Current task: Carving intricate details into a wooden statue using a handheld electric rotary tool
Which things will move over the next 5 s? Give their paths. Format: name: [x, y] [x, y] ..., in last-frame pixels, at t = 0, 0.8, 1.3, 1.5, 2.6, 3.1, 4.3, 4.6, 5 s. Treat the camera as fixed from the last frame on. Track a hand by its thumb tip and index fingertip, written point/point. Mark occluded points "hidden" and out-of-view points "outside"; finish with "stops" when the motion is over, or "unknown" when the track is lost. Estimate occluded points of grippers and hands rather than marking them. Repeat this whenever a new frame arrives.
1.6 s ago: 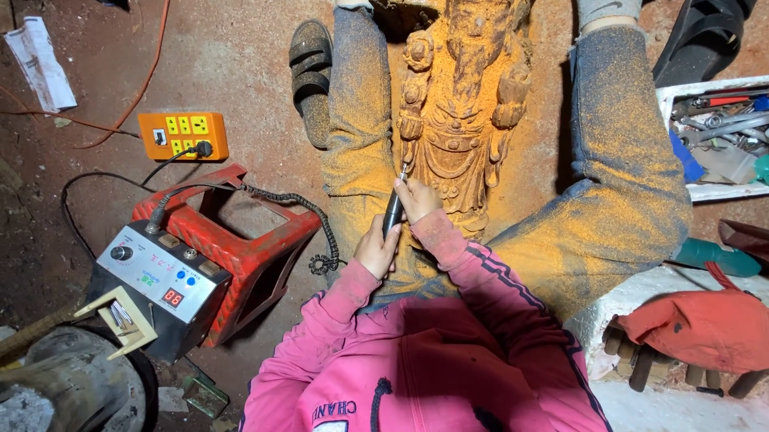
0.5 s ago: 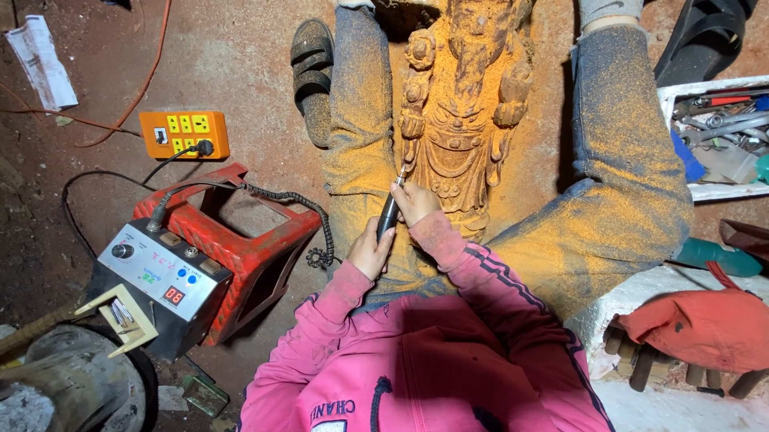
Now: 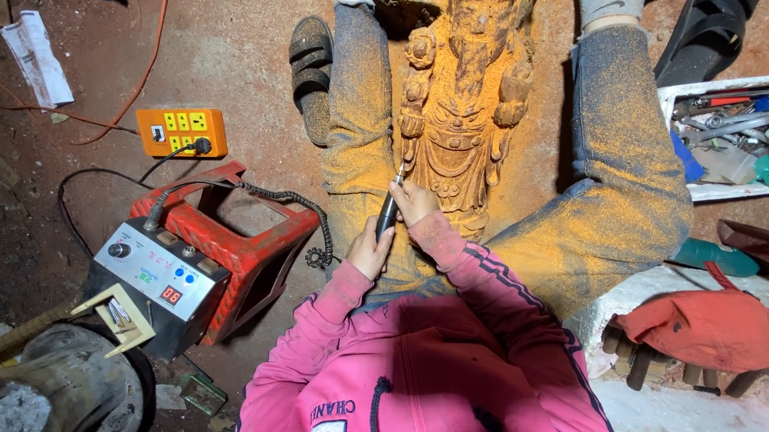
black handheld rotary carving tool: [388, 211] [390, 208] [384, 214] [369, 207] [378, 191] [380, 198] [391, 202] [394, 201] [402, 199]
left hand: [390, 230]/[388, 226] [393, 226]/[389, 222] [389, 234]/[382, 220] [366, 222]/[361, 205] [367, 208]/[366, 189] [373, 214]/[367, 198] [387, 222]/[382, 201] [392, 220]/[387, 197] [403, 219]/[397, 195]
right hand: [389, 186]/[397, 208] [396, 177]/[397, 197] [399, 189]/[396, 199] [387, 183]/[383, 188] [400, 171]/[388, 169] [396, 177]/[387, 177] [406, 175]/[393, 182] [409, 172]/[396, 178] [418, 166]/[408, 179]

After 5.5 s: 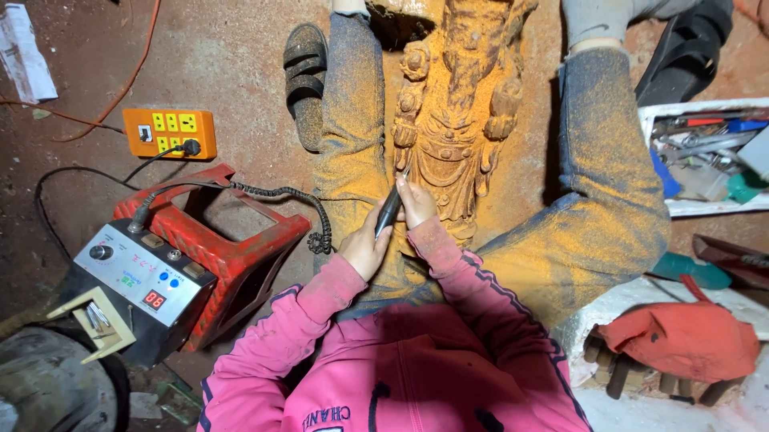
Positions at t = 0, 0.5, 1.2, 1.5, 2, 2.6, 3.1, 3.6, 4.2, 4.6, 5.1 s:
black handheld rotary carving tool: [389, 208] [401, 202] [409, 197] [409, 195] [408, 197] [409, 197] [436, 220] [454, 213] [459, 210] [461, 203] [453, 204]
left hand: [392, 228]/[384, 203] [401, 224]/[400, 210] [411, 221]/[410, 207] [412, 217]/[413, 205] [408, 216]/[411, 208] [409, 215]/[412, 211] [440, 222]/[443, 220] [468, 213]/[470, 212] [463, 208]/[462, 212] [456, 198]/[459, 206] [448, 198]/[454, 208]
right hand: [399, 178]/[392, 196] [396, 170]/[399, 191] [406, 168]/[403, 186] [406, 167]/[402, 185] [406, 165]/[411, 186] [412, 165]/[415, 186] [407, 177]/[415, 194] [414, 162]/[421, 183] [432, 155]/[434, 185] [444, 152]/[449, 180] [441, 153]/[445, 183]

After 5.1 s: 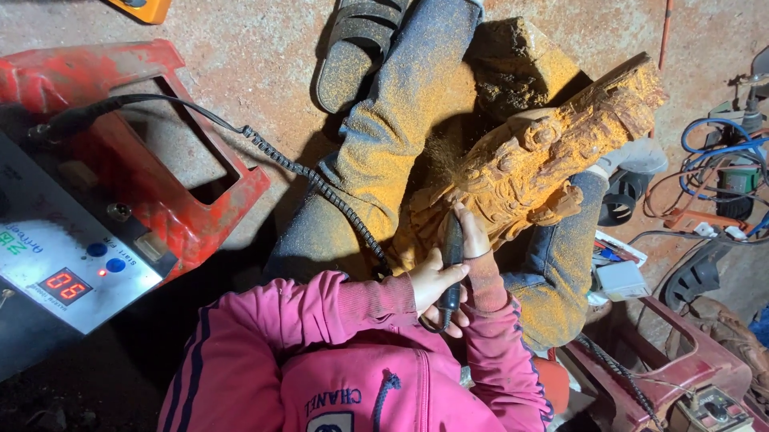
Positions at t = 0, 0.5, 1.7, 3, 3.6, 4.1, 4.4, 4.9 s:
black handheld rotary carving tool: [452, 260] [444, 260] [452, 267] [440, 265] [428, 264] [434, 265] [428, 263] [424, 266]
left hand: [465, 264]/[444, 259] [456, 267]/[442, 262] [464, 277]/[437, 260] [449, 279]/[427, 263] [436, 279]/[423, 269] [443, 277]/[428, 265] [436, 273]/[414, 255] [431, 276]/[412, 258]
right hand: [458, 205]/[448, 234] [454, 205]/[441, 234] [454, 213]/[449, 237] [452, 213]/[438, 239] [449, 213]/[429, 236] [447, 210]/[434, 236] [441, 208]/[430, 234] [441, 213]/[425, 236]

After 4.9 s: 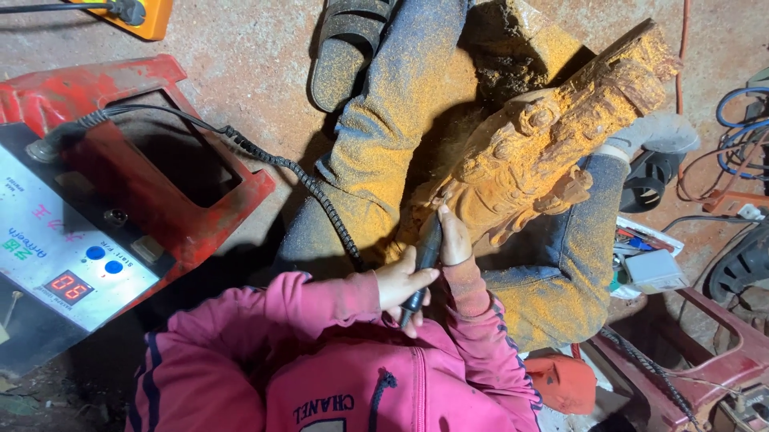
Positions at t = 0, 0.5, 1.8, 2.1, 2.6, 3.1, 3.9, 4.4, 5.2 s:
black handheld rotary carving tool: [425, 260] [439, 266] [434, 248] [434, 249] [431, 246] [386, 210] [372, 198] [363, 197] [404, 220]
left hand: [431, 271]/[413, 253] [448, 280]/[425, 260] [441, 260]/[433, 245] [440, 261]/[431, 247] [437, 258]/[432, 250] [406, 234]/[393, 215] [376, 221]/[366, 206] [359, 218]/[350, 204] [408, 242]/[396, 243]
right hand: [441, 206]/[426, 231] [444, 214]/[438, 235] [449, 195]/[441, 226] [447, 196]/[441, 228] [442, 197]/[435, 223] [408, 184]/[396, 197] [399, 180]/[385, 188] [394, 183]/[378, 188] [419, 187]/[397, 203]

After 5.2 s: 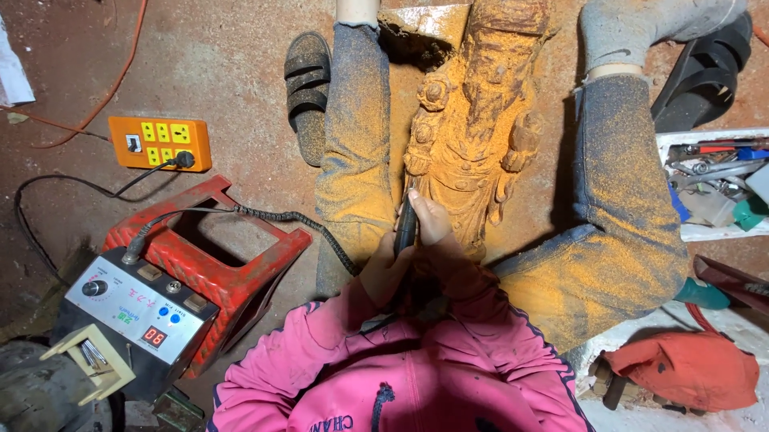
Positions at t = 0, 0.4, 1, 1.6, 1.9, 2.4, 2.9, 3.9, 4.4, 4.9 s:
black handheld rotary carving tool: [406, 224] [400, 228] [390, 230] [396, 236] [407, 230] [397, 240] [379, 238] [364, 223] stops
left hand: [412, 243]/[408, 248] [409, 249]/[403, 252] [402, 248]/[393, 244] [406, 256]/[400, 258] [415, 252]/[412, 250] [407, 259]/[402, 260] [378, 254]/[373, 240] [359, 243]/[356, 219] [356, 236]/[355, 214] [352, 235]/[350, 213]
right hand: [411, 189]/[398, 211] [410, 193]/[399, 217] [403, 195]/[398, 215] [402, 201]/[403, 224] [411, 200]/[409, 217] [404, 209]/[405, 238] [396, 209]/[385, 217] [390, 202]/[373, 198] [392, 201]/[377, 190] [391, 200]/[375, 189]

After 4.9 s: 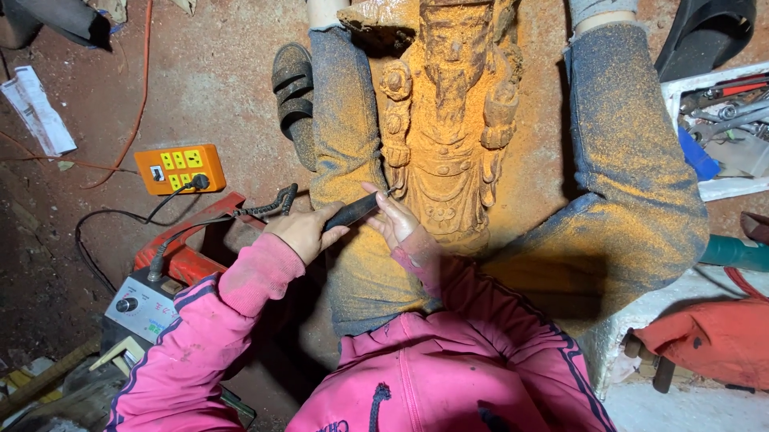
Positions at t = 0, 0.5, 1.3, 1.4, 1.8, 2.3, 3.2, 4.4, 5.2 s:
black handheld rotary carving tool: [352, 212] [369, 219] [391, 229] [392, 228] [394, 231] [403, 227] [384, 212] [362, 197] [364, 207]
left hand: [341, 230]/[342, 209] [365, 243]/[362, 220] [391, 256]/[388, 235] [391, 255]/[388, 235] [395, 255]/[393, 237] [410, 251]/[401, 235] [364, 227]/[366, 199] [345, 213]/[356, 184] [365, 231]/[368, 202]
right hand: [376, 192]/[364, 183] [390, 193]/[373, 190] [406, 195]/[391, 195] [405, 194]/[391, 198] [406, 195]/[394, 200] [412, 191]/[403, 200] [414, 184]/[406, 193] [386, 180]/[376, 188] [389, 180]/[380, 191]

